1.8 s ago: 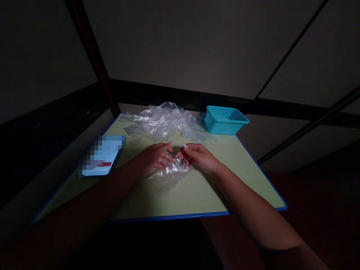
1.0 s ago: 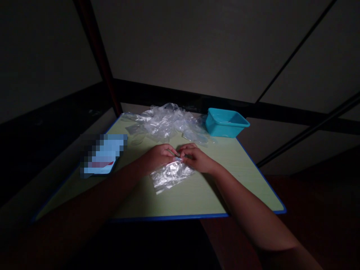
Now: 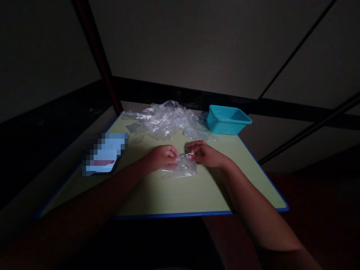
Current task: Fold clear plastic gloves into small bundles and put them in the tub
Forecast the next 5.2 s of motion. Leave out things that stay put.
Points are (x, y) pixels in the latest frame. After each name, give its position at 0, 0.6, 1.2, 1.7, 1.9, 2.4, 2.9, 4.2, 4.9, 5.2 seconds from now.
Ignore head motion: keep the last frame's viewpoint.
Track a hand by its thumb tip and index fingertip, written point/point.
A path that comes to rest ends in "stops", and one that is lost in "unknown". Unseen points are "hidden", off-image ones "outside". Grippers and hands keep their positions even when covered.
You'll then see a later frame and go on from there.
clear plastic glove: (179, 167) (181, 166) (182, 164) (182, 158) (182, 159) (183, 160) (180, 156) (181, 158) (180, 155) (179, 156)
left hand: (181, 161)/(178, 157) (179, 158)/(178, 154) (177, 161)/(174, 160) (178, 149)/(174, 151) (179, 145)/(174, 148) (179, 148)/(177, 150) (173, 137)/(182, 151) (169, 138)/(170, 145) (166, 136)/(166, 145) (167, 138)/(166, 146)
right hand: (188, 158)/(189, 160) (186, 157)/(188, 159) (190, 155)/(190, 157) (188, 156)/(191, 158) (188, 159)/(191, 157) (192, 166)/(189, 163) (193, 166)/(189, 164) (192, 156)/(195, 159) (194, 155)/(192, 157) (189, 154)/(189, 156)

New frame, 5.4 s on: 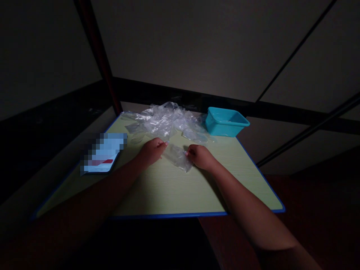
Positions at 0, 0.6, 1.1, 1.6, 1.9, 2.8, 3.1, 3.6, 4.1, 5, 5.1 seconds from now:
left hand: (168, 144)/(164, 148) (178, 159)/(182, 148) (175, 158)/(178, 148) (175, 159)/(178, 148) (176, 160)/(179, 149) (177, 160)/(178, 148) (177, 160)/(179, 149) (176, 162)/(171, 147) (176, 163)/(176, 149) unknown
right hand: (186, 153)/(187, 157) (186, 154)/(187, 155) (185, 156)/(186, 153) (189, 158)/(180, 149) (190, 160)/(179, 152) (187, 163)/(189, 163) (187, 167)/(191, 168) (191, 194)/(179, 173) (187, 193)/(179, 167) (185, 190)/(181, 166) (185, 190)/(182, 166)

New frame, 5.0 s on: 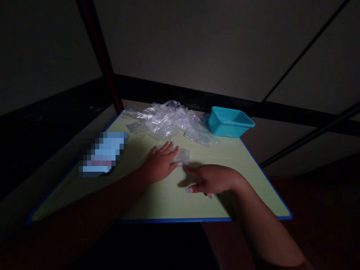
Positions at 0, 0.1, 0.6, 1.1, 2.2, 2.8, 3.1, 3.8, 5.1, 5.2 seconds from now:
clear plastic glove: (181, 157) (180, 157) (180, 158) (177, 157) (177, 154) (174, 156) (174, 156) (174, 157) (178, 163) (178, 164)
right hand: (187, 194)/(183, 167) (187, 193)/(184, 167) (186, 164)/(183, 161) (178, 175)/(181, 153) (183, 167)/(182, 146) (184, 153)/(182, 143) (187, 151)/(187, 148) (189, 152)/(186, 152) (184, 154)/(185, 152) (184, 155)/(184, 152)

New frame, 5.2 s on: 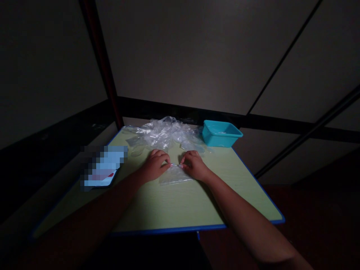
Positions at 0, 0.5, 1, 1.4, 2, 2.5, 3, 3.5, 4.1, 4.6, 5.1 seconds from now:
clear plastic glove: (175, 175) (178, 175) (179, 175) (174, 173) (181, 174) (181, 173) (181, 174) (178, 174) (174, 176) (177, 161) (179, 169)
left hand: (170, 165)/(169, 164) (176, 190)/(184, 162) (176, 180)/(184, 164) (168, 153)/(168, 160) (178, 178)/(178, 176) (176, 177)/(175, 177) (176, 177)/(175, 177) (175, 168)/(180, 158) (176, 170)/(178, 164) (169, 161)/(178, 155) (176, 167)/(180, 157)
right hand: (181, 166)/(181, 163) (181, 166)/(180, 163) (183, 164)/(181, 162) (183, 174)/(184, 175) (196, 161)/(194, 160) (189, 166)/(195, 173) (187, 168)/(192, 175) (186, 172)/(191, 175) (187, 168)/(191, 171) (188, 164)/(184, 160) (194, 167)/(186, 165)

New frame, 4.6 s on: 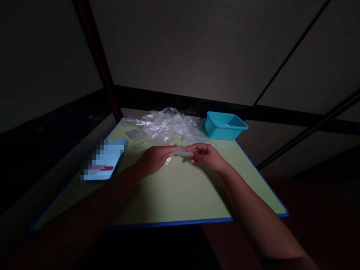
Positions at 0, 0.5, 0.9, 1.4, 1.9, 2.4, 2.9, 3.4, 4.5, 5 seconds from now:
clear plastic glove: (179, 154) (180, 162) (178, 161) (178, 163) (176, 165) (174, 167) (172, 166) (175, 168) (178, 165) (176, 167)
left hand: (171, 153)/(179, 148) (178, 160)/(182, 150) (171, 151)/(175, 149) (168, 153)/(173, 151) (170, 158)/(173, 155) (169, 154)/(173, 154) (172, 156)/(174, 158) (177, 165)/(178, 161) (175, 162)/(178, 164) (176, 160)/(179, 161)
right hand: (190, 157)/(187, 152) (197, 160)/(188, 158) (194, 157)/(186, 158) (190, 156)/(190, 153) (187, 159)/(187, 151) (179, 172)/(177, 167) (179, 168)/(178, 170) (181, 163)/(180, 165) (182, 174)/(177, 174) (187, 169)/(185, 167)

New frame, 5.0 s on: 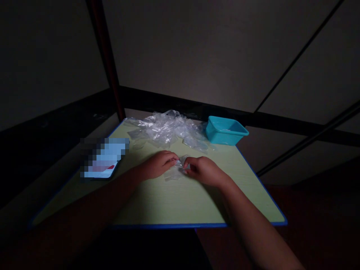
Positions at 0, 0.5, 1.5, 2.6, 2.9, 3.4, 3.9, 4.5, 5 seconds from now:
left hand: (176, 162)/(179, 163) (177, 156)/(177, 163) (176, 171)/(176, 173) (176, 168)/(174, 170) (176, 167)/(174, 170) (174, 165)/(174, 166) (174, 167)/(174, 169) (176, 173)/(176, 169) (174, 169)/(186, 165)
right hand: (186, 172)/(184, 170) (182, 177)/(180, 178) (185, 162)/(186, 167) (184, 177)/(186, 175) (189, 163)/(187, 164) (184, 162)/(184, 167) (181, 175)/(184, 175) (185, 168)/(184, 169) (195, 160)/(196, 162)

